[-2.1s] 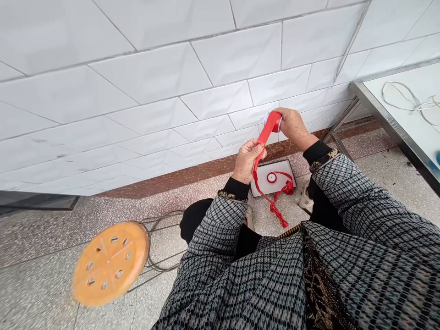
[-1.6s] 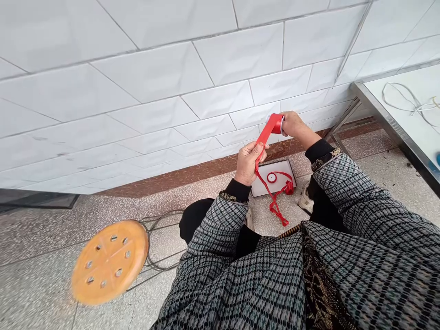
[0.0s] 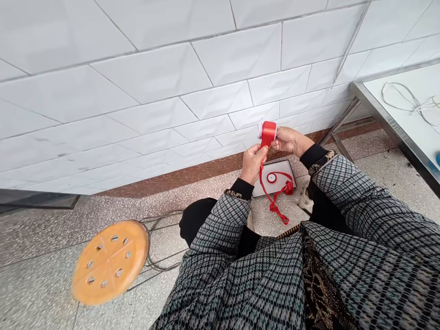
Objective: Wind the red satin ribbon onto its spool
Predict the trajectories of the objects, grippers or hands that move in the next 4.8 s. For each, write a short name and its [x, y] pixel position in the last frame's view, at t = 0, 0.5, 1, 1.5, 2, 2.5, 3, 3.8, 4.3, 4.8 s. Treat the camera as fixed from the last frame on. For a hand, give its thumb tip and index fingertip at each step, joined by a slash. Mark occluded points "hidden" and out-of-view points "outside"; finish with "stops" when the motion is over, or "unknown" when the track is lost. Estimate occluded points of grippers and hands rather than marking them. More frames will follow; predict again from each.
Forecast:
white spool wound with red ribbon: [268, 131] [265, 138] [261, 138] [271, 131] [269, 131] [270, 130] [272, 129] [273, 126] [272, 127] [269, 137]
loose red satin ribbon: [265, 192] [264, 192] [264, 189] [267, 187] [273, 182] [272, 183] [271, 187] [273, 184] [266, 187] [265, 187]
left hand: [271, 146]/[267, 150] [271, 149]/[257, 128] [269, 149]/[260, 133] [268, 148]/[261, 152] [269, 147]/[259, 149] [266, 146]/[258, 151] [263, 143]/[251, 157] [273, 146]/[273, 150] [275, 144]/[275, 149] [275, 150]/[260, 127]
right hand: [265, 136]/[267, 134] [263, 146]/[259, 142] [263, 140]/[256, 136] [275, 125]/[262, 123] [274, 126]/[261, 124] [276, 124]/[267, 124] [275, 123]/[267, 121] [272, 126]/[269, 130] [267, 131]/[269, 131] [257, 143]/[266, 141]

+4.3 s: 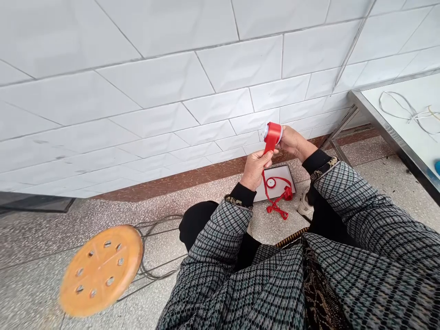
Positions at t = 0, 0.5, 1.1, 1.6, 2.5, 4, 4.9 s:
white spool wound with red ribbon: [273, 133] [269, 143] [268, 144] [277, 131] [275, 135] [268, 147] [350, 90]
loose red satin ribbon: [266, 192] [265, 193] [267, 193] [269, 192] [267, 196] [267, 193] [265, 171]
left hand: [275, 150]/[276, 154] [275, 155]/[260, 132] [274, 150]/[267, 142] [270, 150]/[265, 154] [275, 155]/[277, 157] [273, 154]/[265, 141] [253, 173]/[253, 178]
right hand: [267, 136]/[270, 137] [258, 148]/[266, 147] [267, 140]/[258, 133] [279, 125]/[271, 121] [274, 130]/[273, 129] [258, 150]/[257, 150] [349, 99]/[344, 89]

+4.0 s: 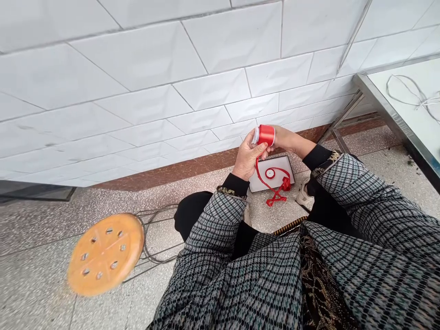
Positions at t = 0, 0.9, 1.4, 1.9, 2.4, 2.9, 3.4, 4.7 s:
white spool wound with red ribbon: [265, 136] [355, 75] [333, 93] [323, 93] [288, 106] [286, 107] [276, 120] [270, 121]
loose red satin ribbon: [264, 182] [263, 161] [286, 176] [310, 192] [288, 182] [286, 181] [273, 176] [270, 181]
left hand: [270, 142]/[262, 130] [250, 163]/[250, 168] unknown
right hand: [256, 139]/[254, 139] [353, 85]/[349, 74] [339, 96]/[334, 82] [326, 87]/[320, 68] [292, 88]/[267, 80] [293, 93]/[273, 88] [283, 113]/[268, 107] [265, 120]/[267, 119]

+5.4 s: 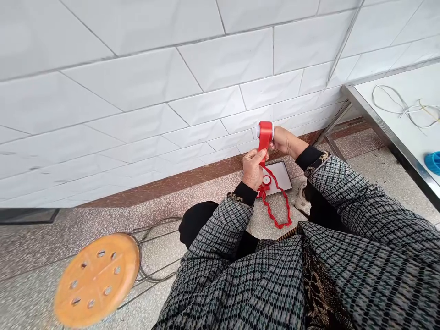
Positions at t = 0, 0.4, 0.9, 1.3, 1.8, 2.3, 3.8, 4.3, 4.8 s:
white spool wound with red ribbon: [265, 131] [264, 138] [261, 144] [263, 146] [265, 147] [261, 145] [268, 133] [268, 136] [265, 143]
loose red satin ribbon: [278, 187] [276, 189] [267, 190] [268, 191] [265, 193] [267, 191] [273, 193] [274, 189] [265, 195]
left hand: [268, 148]/[260, 160] [268, 147]/[254, 137] [269, 156]/[259, 137] [271, 159]/[263, 141] [273, 161]/[266, 145] [268, 155]/[262, 153] [270, 150]/[272, 155] [270, 150]/[269, 156] [269, 155]/[257, 132]
right hand: [262, 136]/[262, 138] [256, 143]/[260, 143] [254, 152]/[262, 149] [252, 155]/[265, 152] [250, 153]/[261, 153] [262, 143]/[251, 139] [263, 138]/[268, 138] [260, 142]/[265, 140] [253, 143]/[258, 148]

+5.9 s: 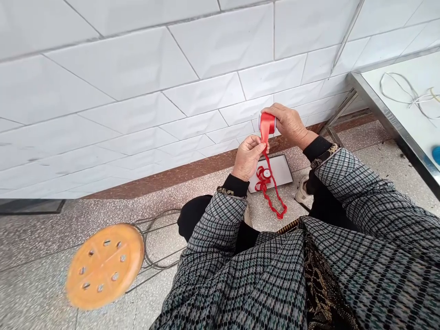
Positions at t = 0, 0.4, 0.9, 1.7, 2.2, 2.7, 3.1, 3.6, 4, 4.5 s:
white spool wound with red ribbon: [267, 123] [270, 120] [269, 122] [270, 123] [272, 121] [268, 131] [264, 138] [267, 126] stops
loose red satin ribbon: [274, 183] [265, 181] [272, 181] [275, 181] [272, 180] [265, 183] [265, 183] [266, 181] stops
left hand: [268, 144]/[259, 144] [265, 138]/[262, 142] [271, 146]/[271, 151] [274, 149]/[277, 154] [273, 145]/[274, 150] [271, 143]/[265, 147] [270, 151]/[260, 128] [267, 141]/[263, 141] [271, 143]/[261, 147] [272, 144]/[271, 149]
right hand: [271, 117]/[260, 113] [273, 115]/[263, 110] [273, 116]/[264, 112] [270, 120]/[265, 118] [265, 124]/[266, 126] unknown

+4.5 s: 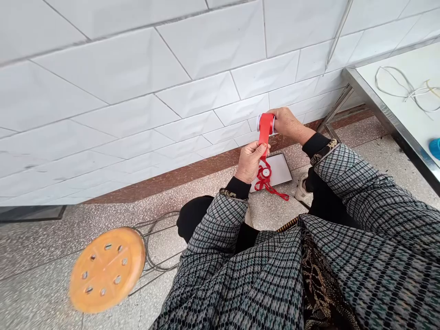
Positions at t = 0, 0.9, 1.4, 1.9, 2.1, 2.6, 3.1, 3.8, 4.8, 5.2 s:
white spool wound with red ribbon: [267, 124] [263, 133] [258, 134] [267, 123] [268, 121] [273, 114] [266, 129] [260, 135] [264, 128] [266, 123]
left hand: [268, 142]/[268, 148] [269, 142]/[255, 127] [264, 142]/[259, 136] [266, 139]/[262, 146] [268, 141]/[264, 146] [269, 142]/[269, 148] [267, 142]/[265, 145] [267, 146]/[256, 130] [260, 139]/[250, 148] [264, 140]/[252, 149]
right hand: [270, 123]/[265, 125] [255, 138]/[262, 137] [256, 138]/[256, 139] [271, 118]/[261, 113] [274, 116]/[264, 114] [268, 115]/[265, 117] [258, 132]/[263, 131] [255, 139]/[257, 138] [270, 125]/[261, 124] [272, 119]/[262, 118]

